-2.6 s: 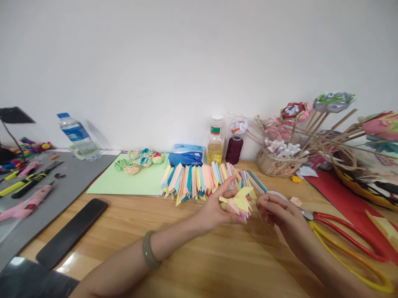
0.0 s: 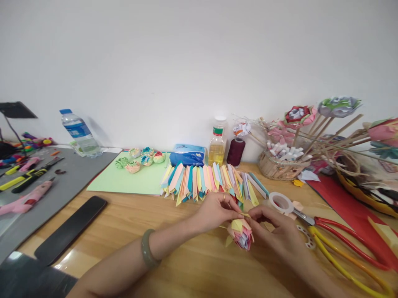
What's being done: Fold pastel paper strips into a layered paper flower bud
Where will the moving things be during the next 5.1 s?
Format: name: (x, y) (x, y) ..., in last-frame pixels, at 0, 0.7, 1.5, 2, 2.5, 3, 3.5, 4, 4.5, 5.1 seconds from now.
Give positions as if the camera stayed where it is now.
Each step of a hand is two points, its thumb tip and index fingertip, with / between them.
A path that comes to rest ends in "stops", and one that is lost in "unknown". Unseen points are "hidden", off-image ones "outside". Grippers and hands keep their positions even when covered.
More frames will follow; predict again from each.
layered pastel paper flower bud: (241, 233) (241, 225) (238, 214) (238, 215) (244, 221) (252, 238) (238, 235) (238, 229) (244, 237) (244, 241)
left hand: (247, 217)/(241, 216) (245, 217)/(242, 206) (251, 227)/(239, 206) (258, 238)/(242, 209) (255, 245)/(253, 210) (254, 220)/(243, 215) (249, 222)/(248, 218) (245, 212)/(244, 210) (249, 216)/(243, 214) (248, 225)/(243, 218)
right hand: (246, 216)/(247, 223) (256, 219)/(251, 221) (246, 214)/(251, 227) (245, 216)/(253, 232) (256, 209)/(250, 204) (247, 210)/(253, 219) (245, 212)/(244, 213) (242, 215)/(235, 208) (244, 217)/(250, 225) (244, 223)/(249, 226)

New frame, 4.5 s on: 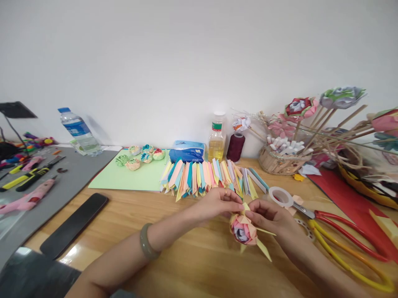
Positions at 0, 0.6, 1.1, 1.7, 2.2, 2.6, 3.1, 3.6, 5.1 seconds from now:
layered pastel paper flower bud: (243, 230) (243, 235) (240, 231) (240, 227) (239, 205) (238, 211) (240, 211) (242, 219) (246, 227)
left hand: (248, 210)/(242, 209) (247, 219)/(242, 212) (244, 216)/(241, 213) (238, 212)/(237, 212) (241, 217)/(246, 192) (242, 214)/(242, 203) (238, 212)/(243, 199) (247, 222)/(246, 206) (243, 202)/(250, 214)
right hand: (244, 211)/(249, 219) (243, 217)/(248, 219) (240, 214)/(244, 219) (245, 212)/(243, 216) (256, 205)/(253, 208) (244, 212)/(250, 224) (252, 209)/(254, 213) (244, 222)/(242, 217) (249, 208)/(248, 212)

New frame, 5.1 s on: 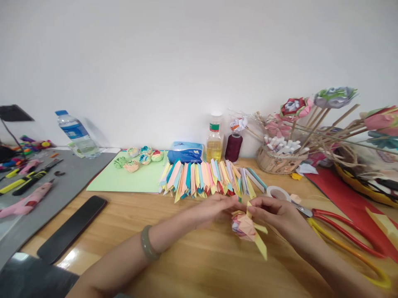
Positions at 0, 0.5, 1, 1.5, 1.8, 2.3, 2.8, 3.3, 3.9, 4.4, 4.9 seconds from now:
layered pastel paper flower bud: (244, 227) (239, 227) (240, 223) (242, 229) (242, 230) (236, 228) (237, 227) (239, 225) (237, 203) (236, 208) (238, 209)
left hand: (241, 202)/(248, 213) (246, 213)/(244, 212) (244, 213)/(241, 210) (246, 213)/(237, 210) (247, 215)/(239, 210) (243, 217)/(236, 212) (237, 214)/(235, 213) (239, 207)/(238, 205) (229, 206)/(240, 188) (234, 211)/(239, 191) (234, 205)/(242, 195)
right hand: (247, 207)/(246, 212) (242, 207)/(238, 209) (241, 208)/(238, 208) (243, 210)/(247, 214) (242, 212)/(245, 217) (237, 213)/(242, 217) (241, 214)/(241, 218) (246, 210)/(240, 213) (249, 202)/(247, 214) (240, 211)/(244, 219) (243, 215)/(241, 216)

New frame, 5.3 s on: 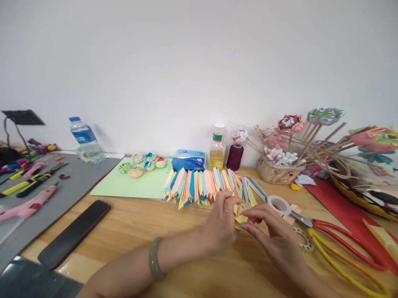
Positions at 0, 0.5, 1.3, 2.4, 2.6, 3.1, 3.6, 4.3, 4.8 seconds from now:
layered pastel paper flower bud: (240, 216) (238, 214) (246, 220) (239, 217) (240, 219) (241, 212) (247, 238) (248, 245) (248, 244)
left hand: (238, 219)/(243, 203) (245, 220)/(238, 199) (237, 212)/(246, 206) (244, 227)/(240, 200) (253, 236)/(244, 204) (251, 228)/(248, 208) (250, 224)/(247, 223) (250, 232)/(244, 225) (250, 231)/(242, 224)
right hand: (243, 222)/(242, 215) (243, 221)/(243, 209) (241, 223)/(247, 225) (252, 219)/(244, 213) (251, 233)/(235, 224) (257, 202)/(249, 196) (250, 215)/(251, 228) (285, 188)/(280, 183) (278, 172)/(289, 168)

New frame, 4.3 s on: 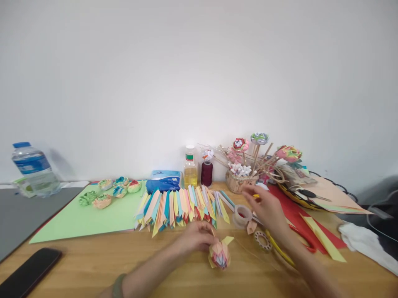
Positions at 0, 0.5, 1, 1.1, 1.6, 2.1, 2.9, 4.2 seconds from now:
layered pastel paper flower bud: (220, 255) (220, 254) (221, 254) (221, 257) (219, 256) (219, 258) (217, 259) (202, 242)
left hand: (220, 241)/(215, 236) (220, 241)/(215, 236) (220, 242)/(218, 238) (219, 242)/(221, 239) (221, 244)/(214, 236) (218, 245)/(214, 237) (217, 245)/(214, 237) (204, 229)/(201, 226)
right hand: (243, 195)/(241, 191) (240, 182)/(248, 177) (252, 187)/(253, 181) (250, 192)/(245, 187) (245, 182)/(245, 176) unknown

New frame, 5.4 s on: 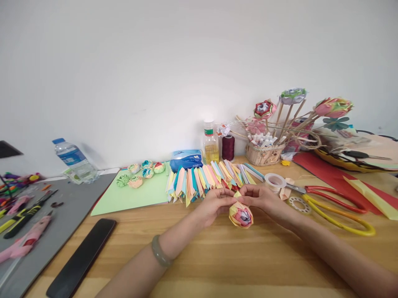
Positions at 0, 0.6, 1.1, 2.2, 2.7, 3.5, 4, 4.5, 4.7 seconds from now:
layered pastel paper flower bud: (241, 214) (238, 220) (236, 222) (239, 216) (233, 194) (229, 195) (228, 194) (241, 204) (237, 205)
left hand: (239, 200)/(235, 197) (239, 208)/(234, 205) (235, 211)/(234, 208) (232, 202)/(233, 201) (244, 211)/(237, 184) (237, 204)/(230, 188) (239, 206)/(226, 184) (239, 212)/(244, 195) (233, 192)/(240, 195)
right hand: (237, 197)/(243, 201) (236, 207)/(239, 207) (234, 208)/(239, 210) (237, 201)/(234, 204) (248, 198)/(240, 194) (235, 195)/(239, 203) (238, 189)/(242, 198) (242, 190)/(241, 195) (237, 193)/(234, 194)

